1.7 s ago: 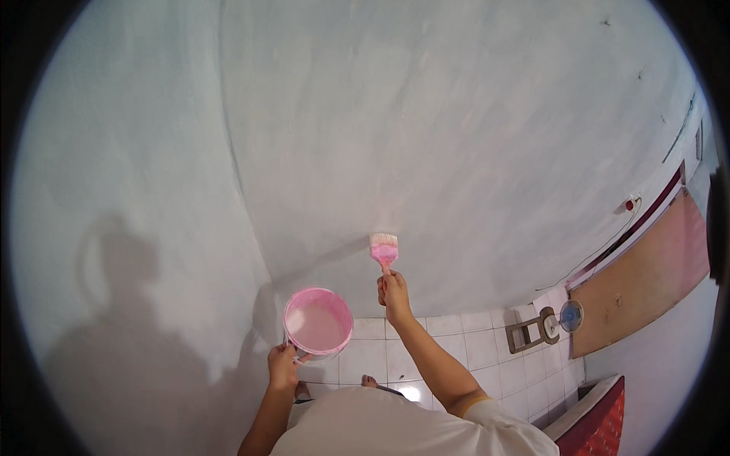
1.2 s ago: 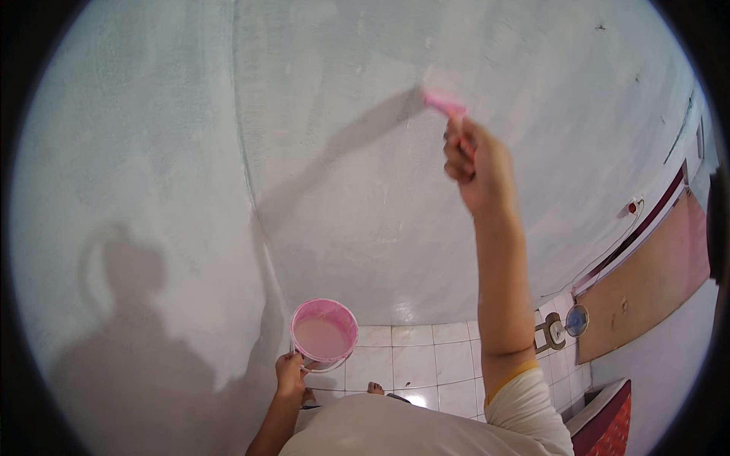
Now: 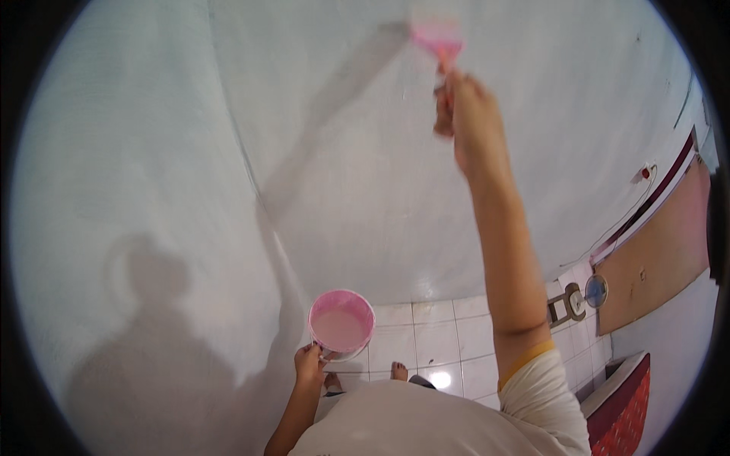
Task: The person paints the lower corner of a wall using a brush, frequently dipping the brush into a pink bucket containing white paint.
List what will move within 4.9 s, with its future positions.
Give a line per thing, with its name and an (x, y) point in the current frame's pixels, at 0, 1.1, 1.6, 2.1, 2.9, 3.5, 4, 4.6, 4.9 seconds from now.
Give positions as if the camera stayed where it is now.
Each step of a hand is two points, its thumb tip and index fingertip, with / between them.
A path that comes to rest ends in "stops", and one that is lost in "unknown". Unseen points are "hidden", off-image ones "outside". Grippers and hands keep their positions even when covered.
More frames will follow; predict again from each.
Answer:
pink paint bucket: (341, 323) (328, 333) (332, 329) (331, 330) (329, 335) (331, 336) (330, 337) stops
pink paintbrush: (441, 49) (385, 260) (398, 245) (386, 239) (370, 228) (352, 229) (350, 230) (369, 257) (372, 227)
left hand: (320, 347)/(319, 346) (307, 356)/(308, 359) (312, 351)/(313, 352) (314, 354)/(314, 352) (313, 357)/(312, 358) (313, 357)/(312, 358) (313, 359)/(313, 358) (310, 358)/(308, 357) (306, 357)/(307, 356)
right hand: (451, 78)/(438, 88) (390, 268)/(384, 277) (413, 263)/(409, 261) (394, 246)/(395, 240) (382, 246)/(385, 241) (366, 246)/(369, 245) (362, 244)/(365, 239) (367, 259)/(366, 264) (376, 250)/(371, 246)

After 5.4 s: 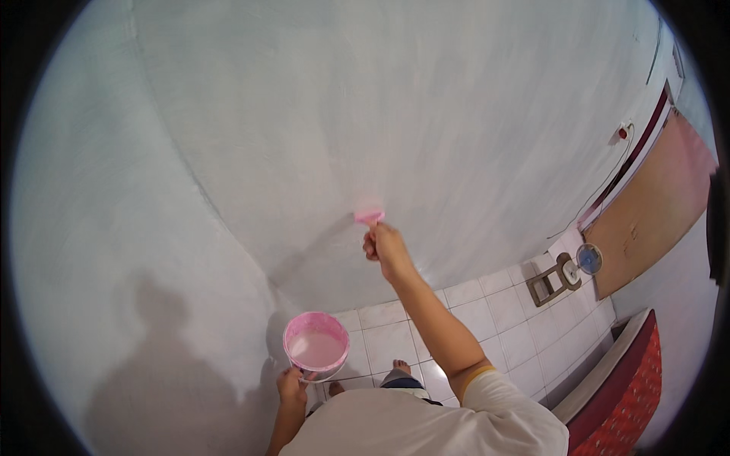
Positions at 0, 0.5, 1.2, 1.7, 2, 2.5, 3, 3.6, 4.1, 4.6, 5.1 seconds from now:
pink paint bucket: (316, 344) (326, 330) (320, 331) (328, 332) (328, 330) (332, 334) (335, 335) (329, 334) (334, 333) (335, 333) (341, 328)
pink paintbrush: (370, 218) (351, 69) (385, 261) (435, 74) (456, 51) (421, 236) (479, 54) (430, 195) (459, 165) (483, 116) (454, 231)
left hand: (300, 370)/(297, 368) (312, 359)/(308, 358) (305, 359)/(302, 358) (310, 358)/(307, 359) (310, 360)/(310, 354) (313, 358)/(311, 358) (316, 360)/(314, 360) (311, 360)/(312, 357) (314, 358)/(313, 356) (314, 359)/(313, 357) (320, 356)/(320, 355)
right hand: (372, 223)/(371, 234) (384, 85)/(375, 107) (391, 266)/(387, 275) (467, 99)/(449, 99) (477, 103)/(462, 92) (431, 248)/(420, 251) (509, 68)/(492, 66) (438, 234)/(430, 218) (482, 174)/(466, 171) (493, 160)/(481, 161) (465, 248)/(457, 253)

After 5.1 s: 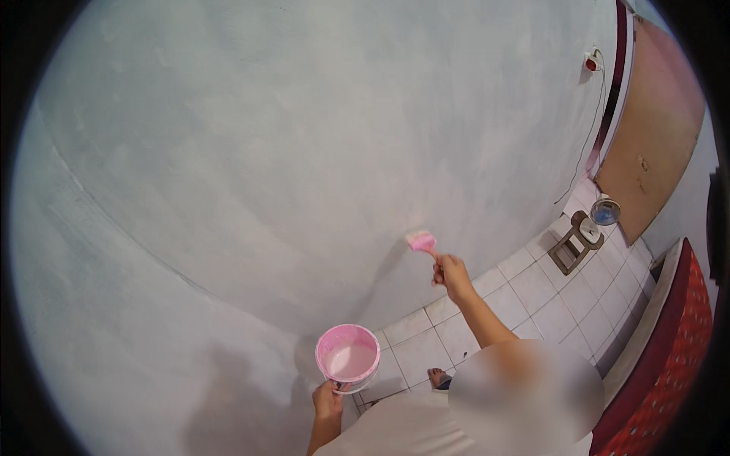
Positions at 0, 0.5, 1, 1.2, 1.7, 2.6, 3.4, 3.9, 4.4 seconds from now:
pink paint bucket: (348, 357) (357, 363) (363, 375) (372, 386) (385, 387) (428, 340) (408, 349) (397, 344) (391, 341)
pink paintbrush: (424, 243) (394, 49) (399, 262) (391, 253) (356, 131) (439, 312) (414, 336) (404, 335) (416, 287)
left hand: (334, 385)/(333, 384) (347, 398)/(345, 394) (353, 408)/(353, 407) (369, 415)/(369, 417) (387, 411)/(387, 414) (422, 375)/(419, 374) (399, 382)/(396, 378) (386, 375)/(380, 371) (379, 369)/(378, 367)
right hand: (440, 256)/(434, 263) (428, 104)/(414, 116) (410, 276)/(406, 282) (401, 262)/(402, 269) (385, 151)/(375, 154) (450, 297)/(445, 299) (431, 315)/(428, 320) (423, 318)/(422, 322) (443, 295)/(432, 291)

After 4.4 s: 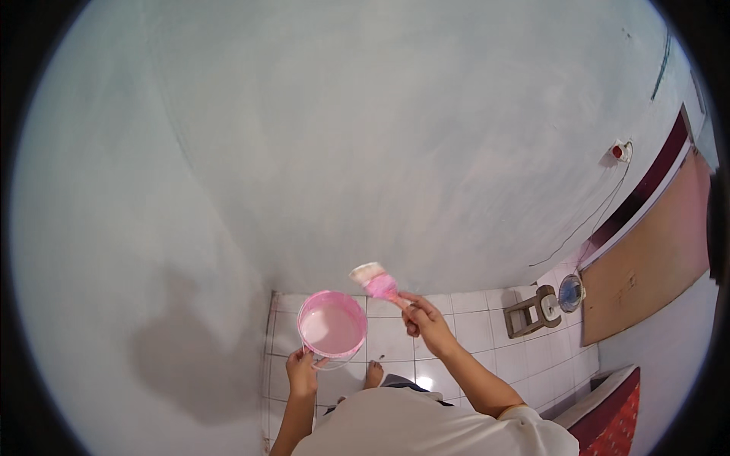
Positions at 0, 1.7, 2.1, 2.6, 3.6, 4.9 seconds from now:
pink paint bucket: (332, 326) (324, 309) (325, 310) (322, 308) (321, 309) (326, 314)
pink paintbrush: (383, 287) (439, 183) (464, 63) (425, 188) (440, 217) (487, 133)
left hand: (310, 350)/(309, 347) (298, 325)/(296, 321) (298, 325)/(298, 321) (294, 324)/(292, 321) (292, 329)/(290, 322) (301, 329)/(297, 325)
right hand: (407, 308)/(398, 298) (444, 187)/(444, 190) (466, 96)/(471, 84) (428, 194)/(423, 201) (439, 226)/(438, 227) (501, 136)/(494, 143)

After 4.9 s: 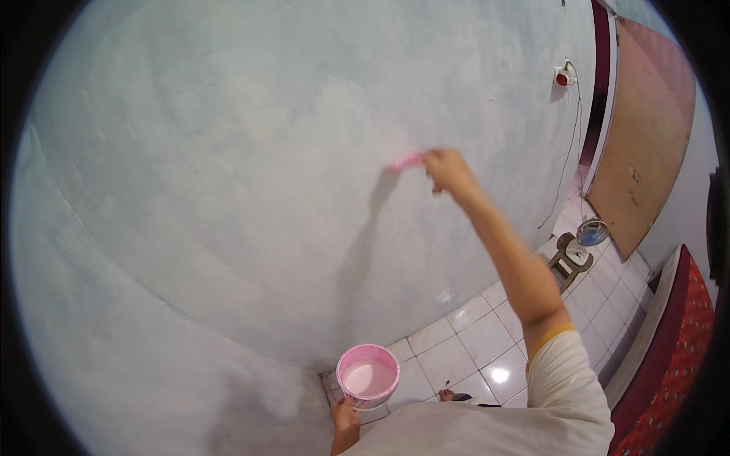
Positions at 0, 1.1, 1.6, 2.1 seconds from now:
pink paint bucket: (367, 375) (371, 372) (373, 373) (382, 373)
pink paintbrush: (407, 161) (425, 130) (435, 175) (444, 256)
left hand: (351, 397)/(347, 395) (355, 399)/(350, 394) (363, 399)/(356, 394) (368, 401)/(363, 396)
right hand: (420, 155)/(420, 164) (445, 123)/(445, 135) (454, 198)/(449, 186) (450, 256)/(448, 261)

